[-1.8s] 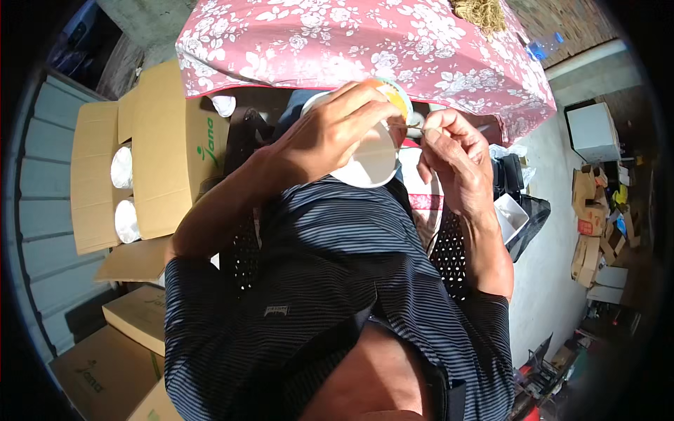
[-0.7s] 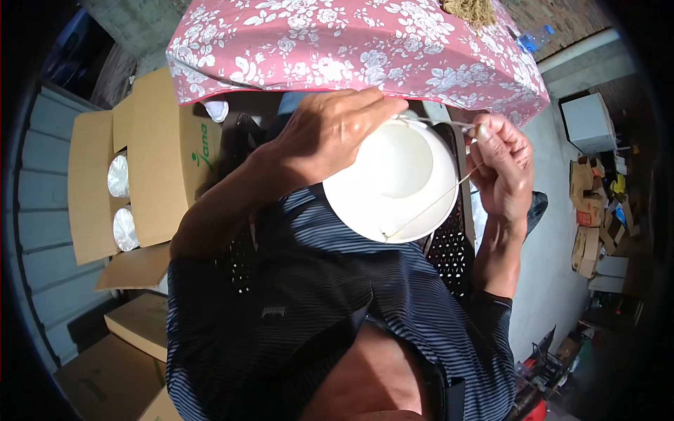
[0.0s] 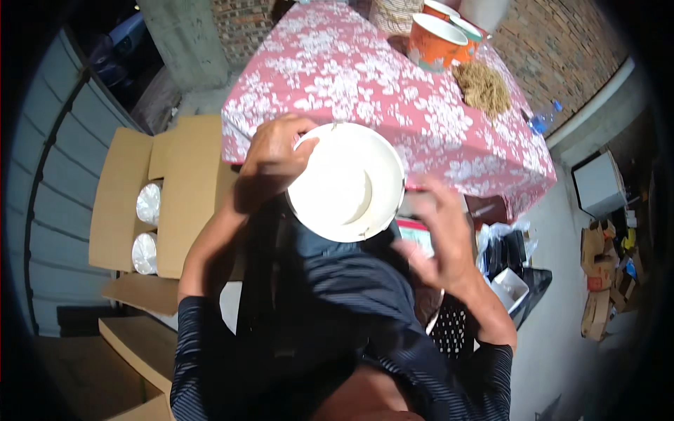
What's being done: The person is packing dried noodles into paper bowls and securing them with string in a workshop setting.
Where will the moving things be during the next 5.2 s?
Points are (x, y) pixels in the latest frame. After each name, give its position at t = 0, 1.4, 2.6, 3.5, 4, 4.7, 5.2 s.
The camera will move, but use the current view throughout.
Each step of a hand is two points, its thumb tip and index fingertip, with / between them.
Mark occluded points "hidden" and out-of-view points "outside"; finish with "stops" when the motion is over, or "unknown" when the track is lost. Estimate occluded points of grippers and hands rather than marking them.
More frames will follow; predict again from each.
orange Halloween paper bucket: (344, 182) outside hidden hidden hidden hidden hidden
orange Halloween paper bucket: (436, 43) (436, 43) (422, 35) (403, 52) (406, 52) (400, 54) (407, 66)
left hand: (312, 138)/(312, 131) (312, 88)/(311, 87) (352, 73)/(344, 59) (409, 81)/(415, 71) (417, 80)/(419, 69) (404, 76)/(410, 71) (426, 164)/(429, 150)
right hand: (400, 241)/(407, 197) outside (439, 31)/(439, 37) (509, 131)/(509, 132) (510, 108)/(510, 108) (472, 84)/(472, 79) (438, 149)/(436, 152)

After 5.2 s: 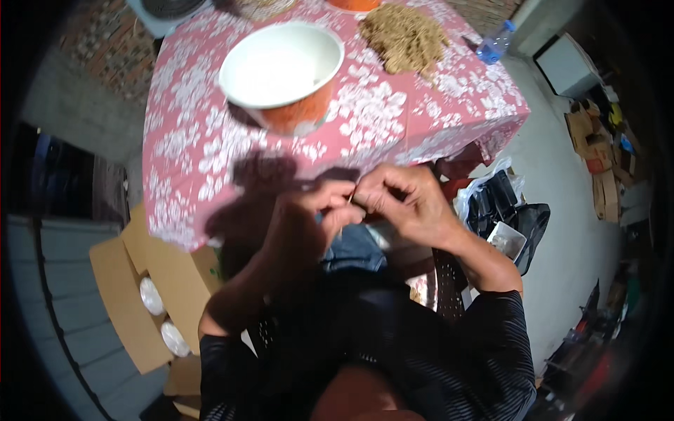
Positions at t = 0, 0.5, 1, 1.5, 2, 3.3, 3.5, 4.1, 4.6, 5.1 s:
orange Halloween paper bucket: (284, 79) (284, 79) (284, 79) (302, 100) (310, 279) (308, 288) (307, 291) (307, 288) (306, 300) (318, 293)
piece of tan twine: (351, 198) (341, 199) (334, 199) (406, 158) (327, 286) (347, 271) (347, 272) (350, 270) (343, 312) (361, 290)
left hand: (355, 213)/(353, 191) (323, 217)/(328, 221) (321, 199)/(313, 198) (307, 106)/(299, 94) (280, 296)/(279, 288) (320, 314)/(316, 291) (315, 311)/(316, 292) (324, 306)/(325, 300) (333, 302)/(334, 298) (349, 310)/(350, 309)
right hand: (362, 195)/(361, 196) (358, 201)/(356, 181) (345, 200)/(345, 196) (421, 178)/(414, 180) (337, 291)/(334, 292) (342, 303)/(344, 302) (341, 305)/(342, 304) (343, 305)/(346, 302) (347, 315)/(350, 309) (366, 285)/(371, 281)

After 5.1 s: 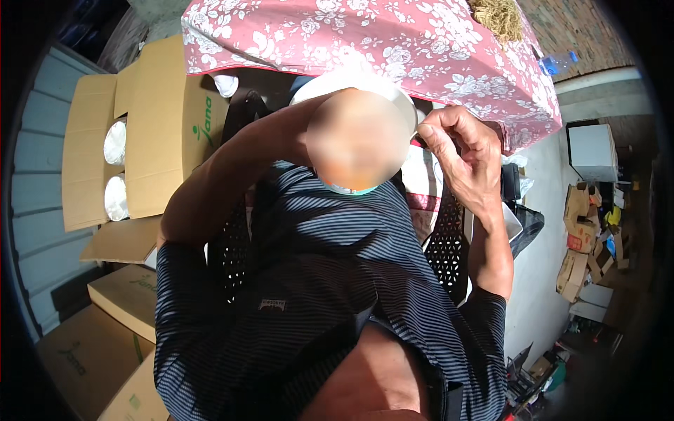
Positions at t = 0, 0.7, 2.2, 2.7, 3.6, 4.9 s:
orange Halloween paper bucket: (353, 128) (354, 130) (361, 132) (362, 131) stops
piece of tan twine: (415, 134) (420, 132) (412, 152) (416, 166) (408, 159) (405, 158)
left hand: (393, 150)/(385, 159) (400, 146)/(394, 153) (404, 158)/(405, 142) (401, 158)/(402, 147) (401, 149)/(400, 140) (398, 151)/(405, 147)
right hand: (423, 130)/(427, 131) (397, 169)/(411, 148) (408, 168)/(406, 157) (408, 172)/(415, 168) (405, 170)/(409, 168) (411, 167)/(411, 163)

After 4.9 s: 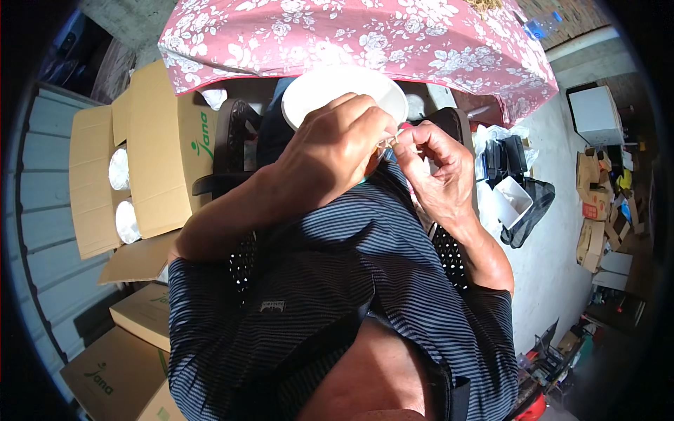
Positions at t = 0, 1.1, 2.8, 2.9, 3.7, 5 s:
orange Halloween paper bucket: (344, 120) (345, 124) (321, 117) (321, 121) (360, 123) (310, 145)
piece of tan twine: (390, 142) (391, 146) (397, 253) (396, 264) (433, 156) (263, 116)
left hand: (380, 136)/(386, 130) (382, 137)/(382, 137) (343, 206)/(352, 197) (343, 206)/(353, 198) (278, 130)/(295, 118) (363, 204)/(389, 145)
right hand: (398, 150)/(397, 147) (392, 151)/(406, 140) (401, 374)/(402, 399) (413, 388)/(412, 412) (416, 171)/(407, 118) (477, 163)/(451, 163)

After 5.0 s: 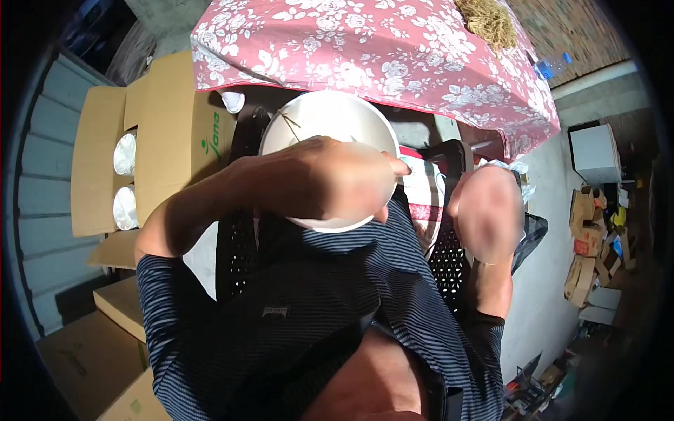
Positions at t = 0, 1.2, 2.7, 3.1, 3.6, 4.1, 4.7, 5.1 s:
orange Halloween paper bucket: (331, 160) (335, 167) (358, 159) (368, 168) (375, 147) (368, 149) (375, 145) (375, 140)
piece of tan twine: (292, 126) (435, 153) (410, 146) (421, 148) (434, 152) (403, 142) (417, 135) (411, 151)
left hand: (374, 220)/(403, 169) (344, 236)/(353, 206) (333, 120)/(343, 111) (364, 147)/(364, 132) (356, 153)/(369, 136) (361, 135)/(368, 127) (367, 150)/(375, 128) (379, 165)/(381, 134)
right hand: (480, 191)/(457, 190) (490, 137)/(484, 125) (454, 131)/(439, 132) (496, 118)/(482, 115) (466, 137)/(456, 133) (408, 138)/(402, 137) (416, 144)/(414, 140) (425, 178)/(427, 174)

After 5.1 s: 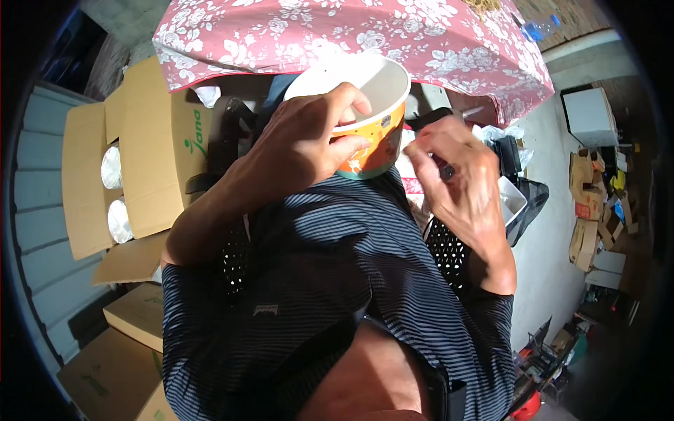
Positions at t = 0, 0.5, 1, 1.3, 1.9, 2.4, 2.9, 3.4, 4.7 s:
orange Halloween paper bucket: (355, 116) (358, 117) (360, 117) (361, 117) (359, 117) (358, 117) (340, 111) (335, 129) (343, 128)
piece of tan twine: (397, 124) (391, 147) (392, 151) (393, 152) (392, 155) (391, 154) (390, 154) (351, 150) (379, 144)
left hand: (362, 143)/(361, 109) (364, 157)/(375, 119) (371, 162)/(380, 123) (374, 164)/(381, 126) (374, 169)/(388, 132) (385, 143)/(393, 133) (381, 133)/(374, 137) (333, 83)/(339, 97) (351, 113)/(362, 104)
right hand: (415, 153)/(417, 148) (400, 159)/(392, 165) (396, 164)/(393, 176) (397, 162)/(394, 176) (397, 161)/(393, 175) (397, 157)/(390, 169) (399, 168)/(395, 173) (362, 172)/(361, 168) (377, 147)/(385, 134)

